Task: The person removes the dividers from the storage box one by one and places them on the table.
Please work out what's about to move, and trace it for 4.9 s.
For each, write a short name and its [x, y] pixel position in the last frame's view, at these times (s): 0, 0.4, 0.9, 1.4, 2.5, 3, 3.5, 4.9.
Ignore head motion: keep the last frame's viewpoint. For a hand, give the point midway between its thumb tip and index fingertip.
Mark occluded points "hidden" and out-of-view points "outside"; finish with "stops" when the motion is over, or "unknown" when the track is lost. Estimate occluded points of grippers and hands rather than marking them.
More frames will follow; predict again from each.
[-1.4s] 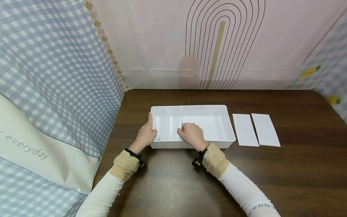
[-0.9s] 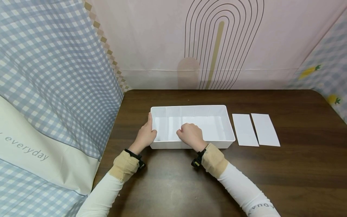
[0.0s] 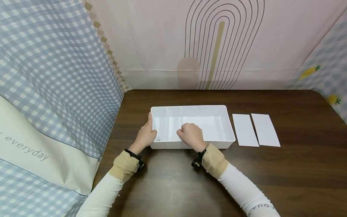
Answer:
white plastic divider: [181, 123] [181, 123] [181, 122] [181, 122] [181, 120] [182, 119] [182, 118] [182, 115]
right hand: [186, 133] [185, 132] [186, 132] [186, 131] [186, 129] [187, 127] [186, 126] [189, 123]

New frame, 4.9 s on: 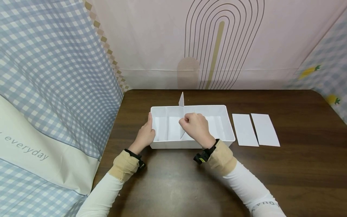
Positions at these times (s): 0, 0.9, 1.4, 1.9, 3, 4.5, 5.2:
white plastic divider: [182, 115] [188, 113] [194, 113] [200, 112] [215, 115] [236, 113] [242, 114]
right hand: [189, 123] [198, 120] [205, 119] [213, 118] [228, 121] [247, 118] [254, 118]

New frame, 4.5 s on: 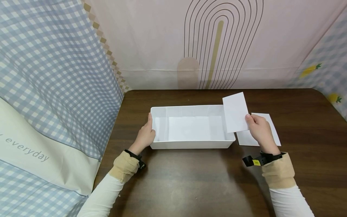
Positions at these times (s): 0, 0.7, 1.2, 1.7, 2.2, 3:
white plastic divider: [236, 113] [243, 113] [250, 114] [254, 115] [258, 115] [263, 117]
right hand: [248, 118] [255, 117] [262, 119] [266, 120] [269, 121] [274, 124]

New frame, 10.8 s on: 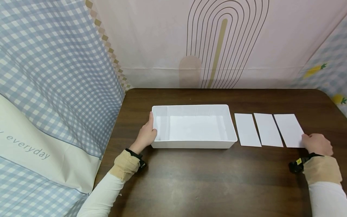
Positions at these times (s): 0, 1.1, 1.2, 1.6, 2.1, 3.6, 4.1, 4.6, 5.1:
right hand: [310, 138] [312, 139] [311, 138] [309, 137] [305, 136] [292, 119] [286, 115] [281, 113] [275, 112]

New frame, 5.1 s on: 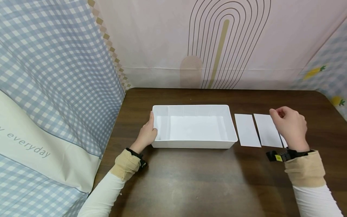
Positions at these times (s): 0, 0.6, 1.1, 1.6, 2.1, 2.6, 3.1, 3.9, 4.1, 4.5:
right hand: [275, 112] [261, 115] [244, 117] [231, 121] [225, 122] [219, 124] [210, 126] [198, 128] [194, 129] [190, 131]

